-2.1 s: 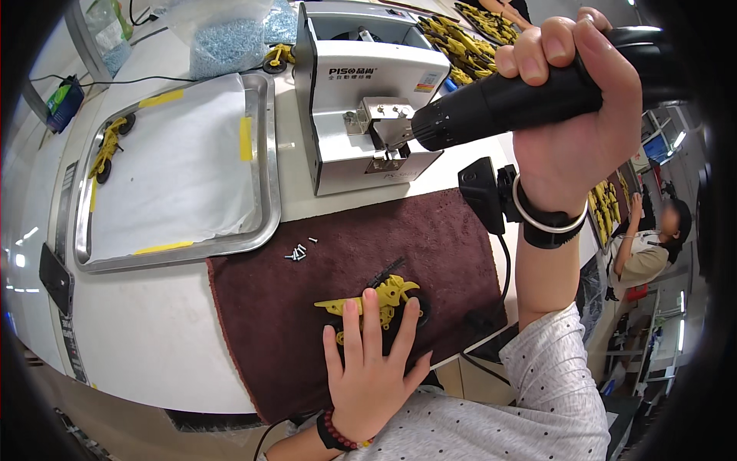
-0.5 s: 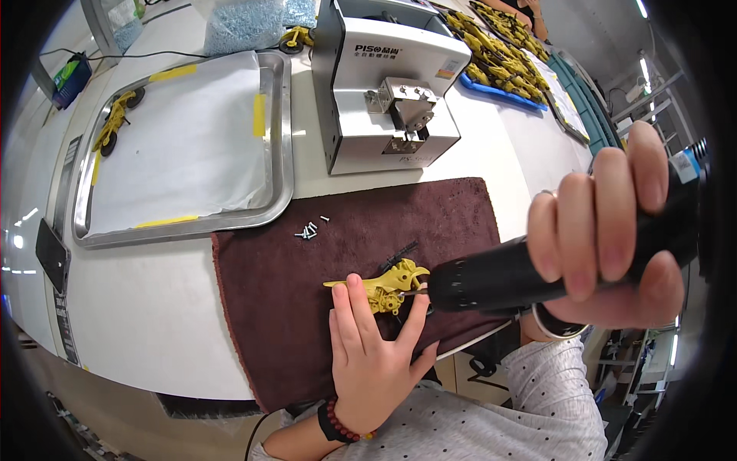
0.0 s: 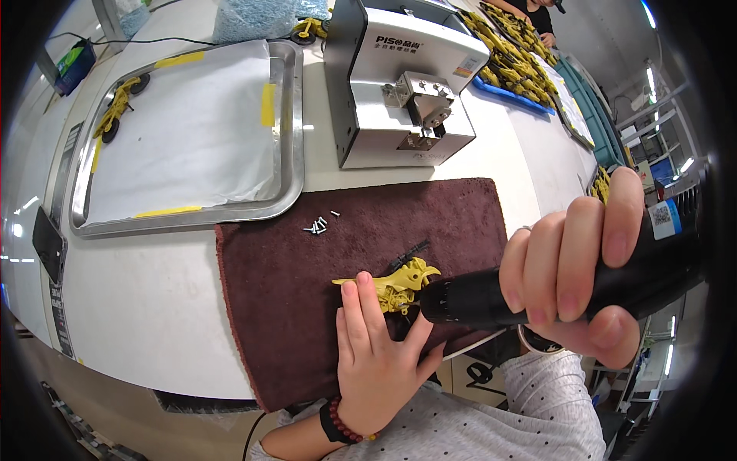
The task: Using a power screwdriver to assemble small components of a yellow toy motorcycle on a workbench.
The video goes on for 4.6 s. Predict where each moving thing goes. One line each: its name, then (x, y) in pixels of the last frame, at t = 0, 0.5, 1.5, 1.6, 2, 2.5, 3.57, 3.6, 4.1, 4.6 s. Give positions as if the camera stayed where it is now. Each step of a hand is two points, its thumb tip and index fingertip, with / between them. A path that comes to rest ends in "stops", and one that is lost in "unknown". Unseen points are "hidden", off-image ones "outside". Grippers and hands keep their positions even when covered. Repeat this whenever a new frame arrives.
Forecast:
black electric screwdriver: (576, 277) (567, 323) (550, 337) (599, 329) (620, 117) (592, 79) (582, 71) (585, 72) (579, 68) (575, 58)
left hand: (439, 338)/(430, 299) (442, 334)/(438, 284) (438, 333)/(435, 285) (447, 339)/(442, 294) (438, 339)/(433, 288) (438, 343)/(434, 292) unknown
right hand: (602, 327)/(621, 230) (544, 406)/(620, 305) (509, 411)/(592, 329) (607, 408)/(665, 309) (669, 92)/(653, 51) (620, 38)/(612, 20) (614, 25)/(600, 10) (616, 27)/(603, 12) (608, 23)/(596, 6) (593, 9)/outside

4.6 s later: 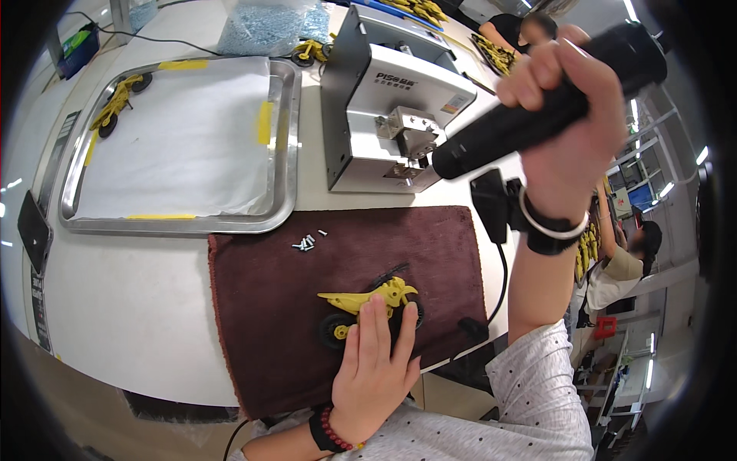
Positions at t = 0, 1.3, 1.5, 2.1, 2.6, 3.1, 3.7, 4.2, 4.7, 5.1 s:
black electric screwdriver: (550, 104) (485, 311) (472, 341) (499, 355) (586, 134) (556, 119) (530, 81) (514, 283) (491, 262) (459, 284)
right hand: (573, 61)/(560, 37) (516, 372)/(554, 257) (457, 415)/(531, 320) (501, 447)/(591, 353) (632, 105)/(629, 89) (595, 81)/(589, 63) (552, 23)/(547, 8) (571, 345)/(594, 217) (528, 305)/(542, 204) (455, 340)/(519, 234)

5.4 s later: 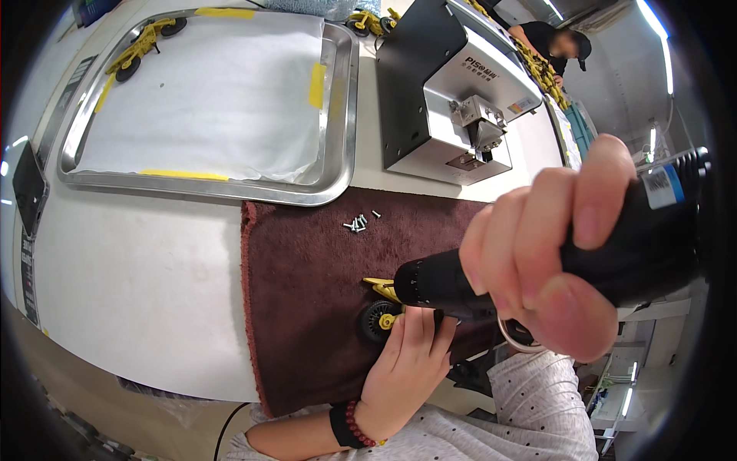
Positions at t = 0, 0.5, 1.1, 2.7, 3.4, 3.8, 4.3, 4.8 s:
black electric screwdriver: (553, 256) (571, 236) (628, 287) (501, 255) stops
yellow toy motorcycle: (409, 298) (398, 293) (403, 291) (392, 272) (195, 432) hidden hidden hidden
left hand: (442, 351)/(444, 311) (435, 349)/(435, 308) (435, 346)/(444, 300) (378, 308)/(404, 254) (212, 443)/(195, 393) (183, 401)/(170, 371) unknown
right hand: (544, 303)/(595, 214) (492, 271)/(550, 174) (685, 324)/(680, 254) outside unknown

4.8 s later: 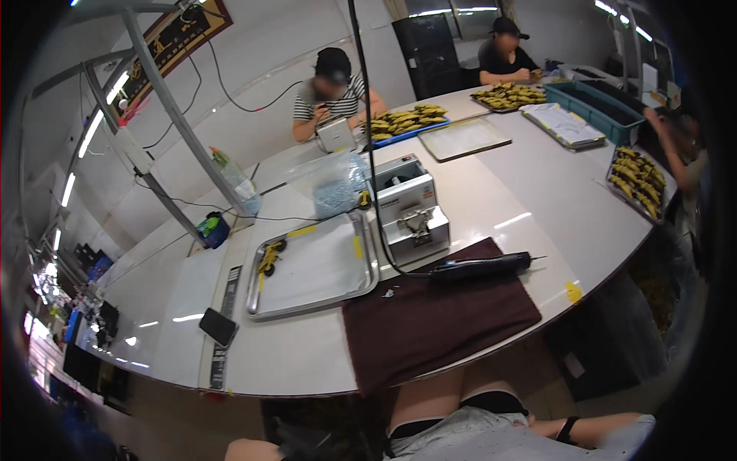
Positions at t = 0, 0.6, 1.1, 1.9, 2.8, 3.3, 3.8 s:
black electric screwdriver: (484, 267) (484, 267) (492, 264) (502, 218) (498, 247) (505, 267) (517, 265)
yellow toy motorcycle: (272, 257) (269, 255) (285, 256) (443, 325) (437, 319) stops
left hand: outside (276, 264)/(260, 257) (283, 270)/(279, 257) (458, 362)/(444, 327) (459, 355)/(436, 333) (440, 357)/(434, 357) (363, 339)/(353, 334)
right hand: (519, 429)/(523, 437) (506, 296)/(497, 276) (497, 280)/(479, 251) (492, 237)/(484, 209) (532, 200)/(511, 186) (540, 215)/(521, 204) (548, 214)/(532, 206)

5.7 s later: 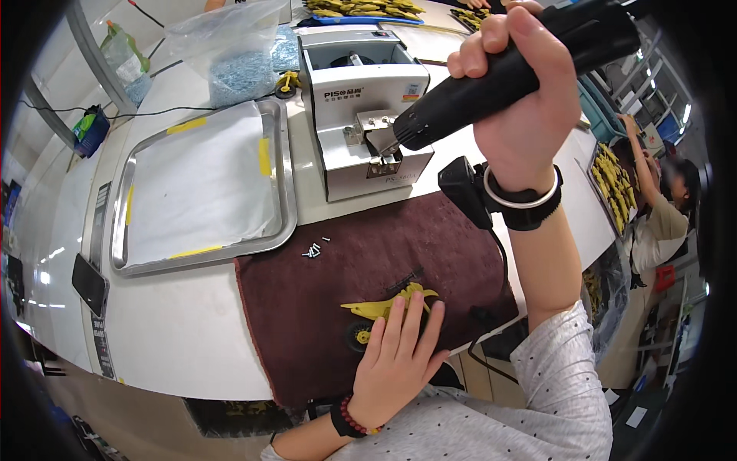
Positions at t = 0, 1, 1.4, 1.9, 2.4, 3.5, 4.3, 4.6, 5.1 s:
black electric screwdriver: (507, 78) (486, 73) (471, 63) (520, 108) (495, 82) (569, 256) (546, 291) (534, 296) (538, 296)
right hand: (547, 25)/(526, 4) (488, 20)/(489, 4) outside (574, 55)/(535, 17) (496, 35)/(498, 17) (636, 253)/(611, 191) (571, 360)/(593, 253) (541, 366)/(573, 270) (533, 348)/(567, 283)

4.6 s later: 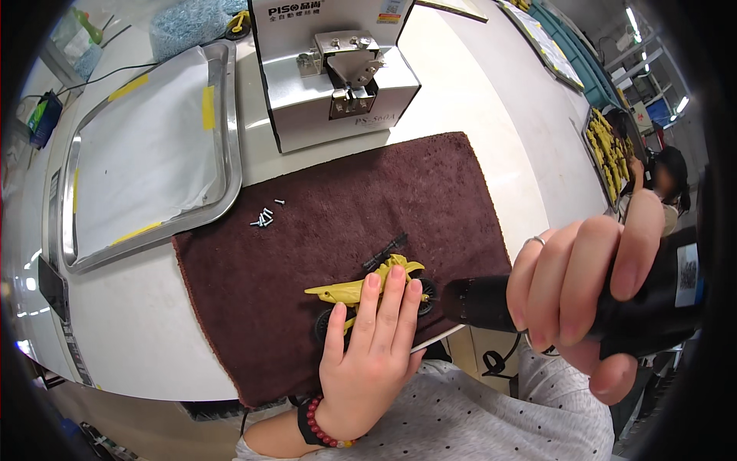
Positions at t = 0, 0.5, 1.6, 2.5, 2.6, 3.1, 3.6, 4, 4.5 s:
black electric screwdriver: (576, 302) (579, 301) outside outside outside (587, 232) (549, 248) (511, 256) (553, 270)
right hand: (573, 398)/(631, 271) (566, 374)/(618, 286) unknown

